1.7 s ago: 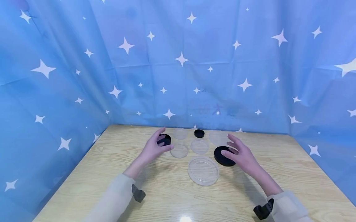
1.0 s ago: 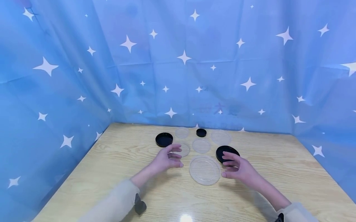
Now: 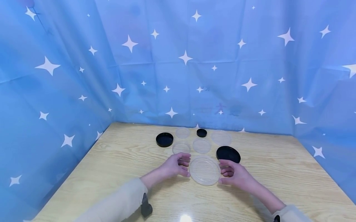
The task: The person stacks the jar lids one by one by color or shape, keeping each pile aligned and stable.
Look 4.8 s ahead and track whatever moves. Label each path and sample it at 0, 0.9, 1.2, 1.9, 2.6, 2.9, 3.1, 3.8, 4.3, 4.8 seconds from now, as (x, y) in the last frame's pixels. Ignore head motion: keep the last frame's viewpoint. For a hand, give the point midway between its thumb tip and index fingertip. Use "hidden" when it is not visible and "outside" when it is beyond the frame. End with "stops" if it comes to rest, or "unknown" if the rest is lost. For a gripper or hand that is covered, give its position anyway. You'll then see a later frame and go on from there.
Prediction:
largest clear round lid: (205, 170) (204, 171) (203, 171) (187, 170) (175, 172) stops
left hand: (195, 165) (195, 169) (195, 169) (179, 168) (166, 171) (165, 173) (165, 173) (165, 174) (165, 162) (184, 145)
right hand: (223, 171) (221, 173) (220, 173) (204, 170) (192, 171) (191, 172) (191, 173) (191, 173) (202, 168) (226, 147)

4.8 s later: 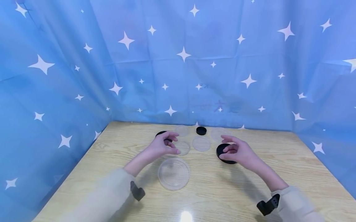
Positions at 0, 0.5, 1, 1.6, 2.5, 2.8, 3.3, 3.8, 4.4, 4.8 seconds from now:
left hand: (184, 143) (202, 131) (211, 127) (216, 128) (220, 131) (220, 131) (222, 133) stops
right hand: (226, 145) (238, 132) (241, 127) (241, 129) (237, 133) stops

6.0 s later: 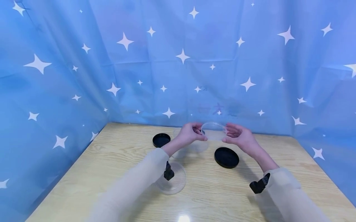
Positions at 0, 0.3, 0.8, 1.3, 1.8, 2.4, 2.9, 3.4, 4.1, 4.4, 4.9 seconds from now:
large clear round lid: (214, 132) (202, 137) (176, 152) (171, 170) (170, 174) stops
left hand: (210, 132) (197, 138) (170, 154) (164, 172) (163, 176) (162, 176) (164, 167) (178, 143) (198, 136) stops
right hand: (229, 131) (217, 137) (190, 152) (185, 170) (183, 174) (183, 173) (189, 164) (201, 145) (211, 136) (210, 138) (210, 142)

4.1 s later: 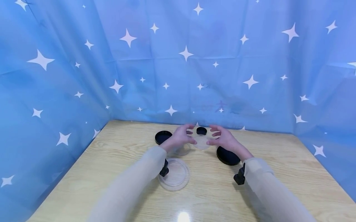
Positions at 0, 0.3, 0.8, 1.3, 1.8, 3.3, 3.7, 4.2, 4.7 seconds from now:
medium frosted round lid: (201, 142) (201, 142) (201, 142) (202, 142) (202, 142) (196, 140) (180, 153) (172, 167) (172, 168)
left hand: (200, 134) (201, 135) (202, 134) (201, 138) (201, 141) (193, 139) (177, 153) (169, 166) (169, 168)
right hand: (213, 133) (213, 136) (213, 140) (212, 141) (212, 142) (206, 140) (191, 153) (183, 166) (182, 168)

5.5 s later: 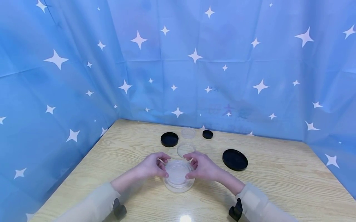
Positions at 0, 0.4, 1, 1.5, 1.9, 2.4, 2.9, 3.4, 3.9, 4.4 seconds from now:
smaller transparent round lid: (186, 151) (186, 151) (186, 151) (186, 151) (186, 151) (187, 151) (188, 152) (188, 152) (186, 148) (180, 156)
left hand: (173, 168) (174, 156) (180, 149) (182, 148) (183, 148) (184, 149) (186, 151) (186, 150) (183, 147) (177, 157)
right hand: (189, 167) (195, 159) (201, 150) (200, 148) (199, 149) (198, 150) (198, 151) (198, 151) (196, 148) (191, 157)

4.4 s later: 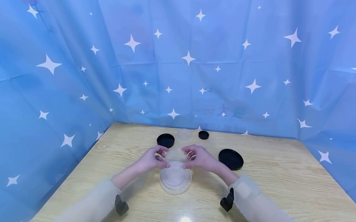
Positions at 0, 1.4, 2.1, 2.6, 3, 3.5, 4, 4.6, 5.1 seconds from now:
smaller transparent round lid: (176, 157) (174, 171) stops
left hand: (173, 158) (170, 173) (170, 173) (170, 173) (169, 170) (177, 145) (182, 129) (183, 127) (185, 128)
right hand: (187, 158) (183, 172) (183, 172) (183, 171) (186, 164) (193, 142) (198, 134) (196, 135) (195, 136)

